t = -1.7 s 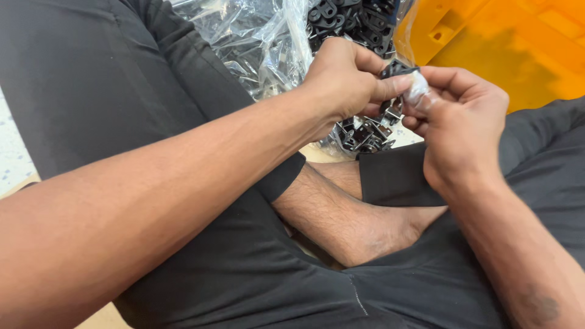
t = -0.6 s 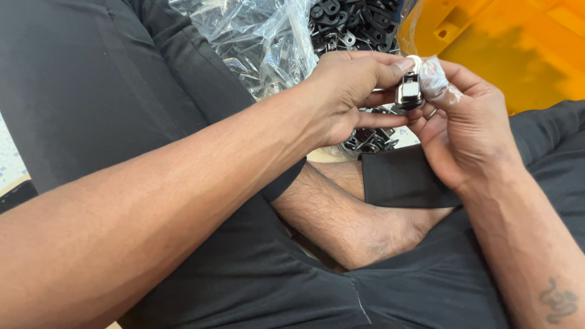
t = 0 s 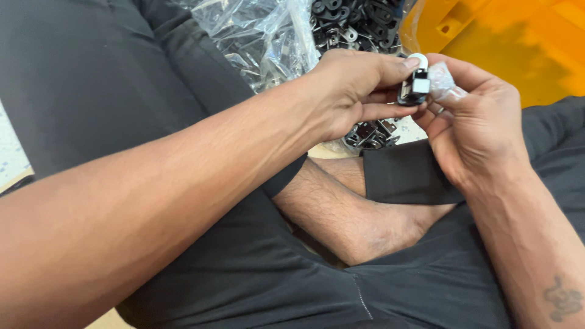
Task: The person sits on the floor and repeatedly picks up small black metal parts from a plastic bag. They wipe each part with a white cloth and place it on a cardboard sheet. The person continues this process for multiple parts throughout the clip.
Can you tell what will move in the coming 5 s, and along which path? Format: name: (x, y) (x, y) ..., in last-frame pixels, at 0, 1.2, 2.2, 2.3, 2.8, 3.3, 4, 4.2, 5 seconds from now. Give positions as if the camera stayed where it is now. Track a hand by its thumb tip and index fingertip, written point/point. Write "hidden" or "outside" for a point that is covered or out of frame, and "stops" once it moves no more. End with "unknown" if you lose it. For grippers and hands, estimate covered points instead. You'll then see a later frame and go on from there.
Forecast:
metal bracket with black rubber strap: (415, 85) (399, 110) (400, 74) (398, 76) (415, 84) (427, 55) (423, 47) (417, 45) hidden
left hand: (413, 62)/(417, 69) (405, 96)/(396, 98) (405, 79)/(412, 64) (410, 83)/(419, 70) (422, 95)/(430, 86) (448, 66)/(440, 43) (445, 63)/(434, 48) (441, 49)/(403, 38) outside/(356, 24)
right hand: (438, 78)/(426, 64) (426, 70)/(419, 65) (434, 65)/(421, 68) (421, 73)/(411, 70) (428, 64)/(416, 58) (470, 44)/(451, 43) (453, 58)/(438, 55) (440, 62)/(428, 60) outside

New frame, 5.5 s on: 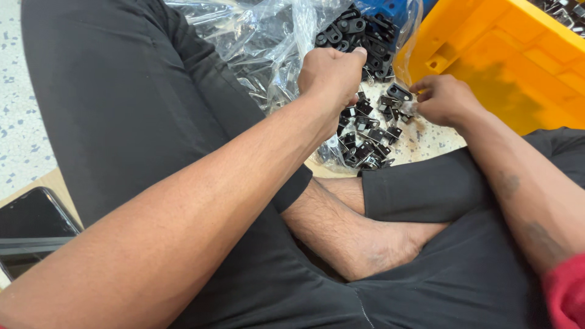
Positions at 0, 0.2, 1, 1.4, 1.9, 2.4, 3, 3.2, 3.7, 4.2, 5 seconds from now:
small metal bracket: (391, 107) (391, 107) (392, 112) (375, 117) (399, 119) (391, 109) (413, 93) (407, 95) (412, 89) (422, 87) (424, 90)
black rubber strap: (399, 93) (398, 94) (405, 81) (358, 56) (369, 62) (356, 63) (384, 85) (391, 88) (398, 87) (418, 67) (425, 82)
left hand: (362, 48)/(356, 74) (369, 58)/(361, 84) (399, 73)/(377, 88) (372, 55)/(353, 67) (372, 76)/(368, 60) (365, 78)/(357, 63) (376, 94)/(372, 86) (380, 94)/(379, 88) (381, 89)/(385, 86) (409, 79)/(399, 70) (425, 92)/(416, 75)
right hand: (412, 106)/(413, 88) (403, 105)/(403, 85) (408, 104)/(402, 97) (390, 108)/(380, 105) (403, 107)/(393, 102) (398, 110)/(390, 103) (397, 102)/(411, 74) (395, 107)/(405, 78) (402, 103)/(415, 78) (413, 101)/(421, 78) (427, 106)/(414, 92)

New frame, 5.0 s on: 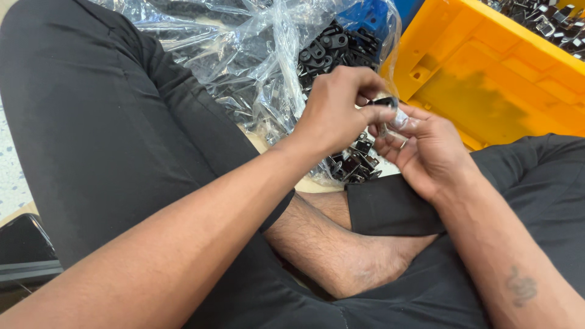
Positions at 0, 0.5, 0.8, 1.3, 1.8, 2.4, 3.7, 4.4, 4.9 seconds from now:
small metal bracket: (388, 105) (392, 101) (389, 102) (395, 121) (391, 124) (398, 123) (383, 149) (376, 96) (365, 104)
black rubber strap: (378, 102) (375, 116) (376, 111) (384, 129) (381, 131) (390, 132) (373, 152) (367, 100) (379, 116)
left hand: (390, 106)/(382, 91) (387, 94)/(377, 107) (387, 102)/(382, 98) (388, 92)/(384, 110) (388, 102)/(390, 112) (395, 101)/(397, 109) (390, 125)/(385, 128) (391, 108)/(383, 101) (374, 116)/(377, 98)
right hand: (396, 117)/(385, 105) (391, 111)/(395, 92) (391, 112)/(393, 90) (413, 110)/(408, 94) (406, 114)/(394, 102) (417, 113)/(409, 99) (398, 118)/(391, 116) (407, 107)/(396, 105) (404, 111)/(395, 108)

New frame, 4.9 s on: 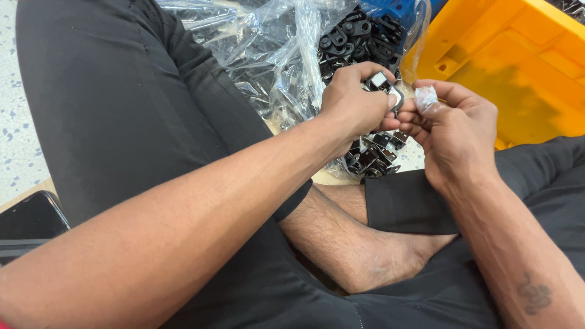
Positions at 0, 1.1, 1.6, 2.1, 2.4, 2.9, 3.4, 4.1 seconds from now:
small metal bracket: (382, 86) (399, 88) (406, 80) hidden hidden hidden hidden hidden
black rubber strap: (397, 99) (408, 107) (394, 84) hidden hidden hidden hidden hidden
small metal bracket: hidden hidden hidden (389, 106) (389, 102) (378, 70) (385, 75) (381, 112)
black rubber strap: hidden hidden hidden hidden hidden hidden (399, 53) (381, 97)
left hand: (392, 98)/(396, 80) (405, 106)/(412, 76) (422, 96)/(409, 78) (337, 56)/(351, 59) (339, 62)/(354, 70) (345, 69)/(356, 75) (357, 61)/(360, 75) (391, 97)/(380, 99)
right hand: (423, 94)/(414, 91) (423, 89)/(413, 82) (434, 96)/(417, 98) outside (392, 116)/(390, 94) (381, 69)/(385, 44) (395, 76)/(390, 45) (374, 129)/(378, 86)

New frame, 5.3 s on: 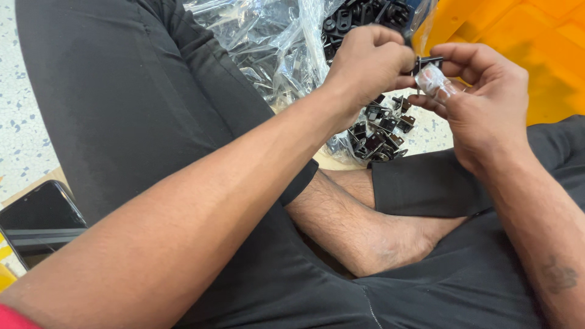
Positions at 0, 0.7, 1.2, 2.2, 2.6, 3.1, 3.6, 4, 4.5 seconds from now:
small metal bracket: (426, 66) (425, 95) (435, 64) (430, 90) (427, 76) (427, 86) (419, 111) (415, 108) (401, 67)
black rubber strap: (414, 67) (433, 70) (418, 78) (414, 98) (414, 91) (413, 97) (406, 116) (401, 113) (417, 80)
left hand: (408, 57)/(406, 37) (419, 75)/(422, 53) (434, 36)/(427, 69) (426, 54)/(417, 81) (416, 65)/(421, 69) (422, 68)/(424, 75) (425, 90)/(417, 85) (427, 84)/(419, 89) (418, 78)/(416, 66)
right hand: (426, 78)/(431, 52) (438, 85)/(421, 81) (434, 77)/(442, 52) (452, 75)/(438, 61) (447, 73)/(433, 67) (454, 73)/(441, 62) (439, 71)/(432, 62) (438, 73)/(425, 72) (437, 70)/(425, 71)

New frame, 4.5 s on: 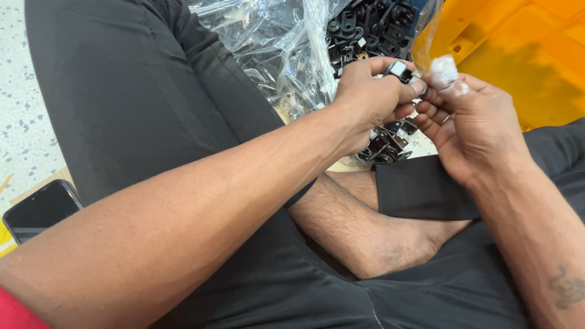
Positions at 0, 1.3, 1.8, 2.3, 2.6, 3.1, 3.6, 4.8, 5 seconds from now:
small metal bracket: (400, 73) (424, 73) (428, 71) hidden hidden hidden hidden hidden hidden
black rubber strap: (417, 84) (437, 91) (413, 75) hidden hidden hidden hidden hidden hidden
small metal bracket: hidden hidden hidden (371, 85) (378, 86) hidden hidden (428, 87) (417, 101)
black rubber strap: hidden hidden hidden hidden hidden hidden hidden (424, 71) (420, 86)
left hand: (418, 82)/(416, 71) (437, 95)/(442, 68) (450, 89)/(427, 73) (353, 13)/(361, 40) (365, 5)/(371, 35) (374, 19)/(378, 40) (377, 23)/(379, 40) (401, 57)/(387, 75) (417, 81)/(396, 95)
right hand: (437, 75)/(425, 76) (450, 69)/(432, 61) (463, 66)/(440, 73) unknown

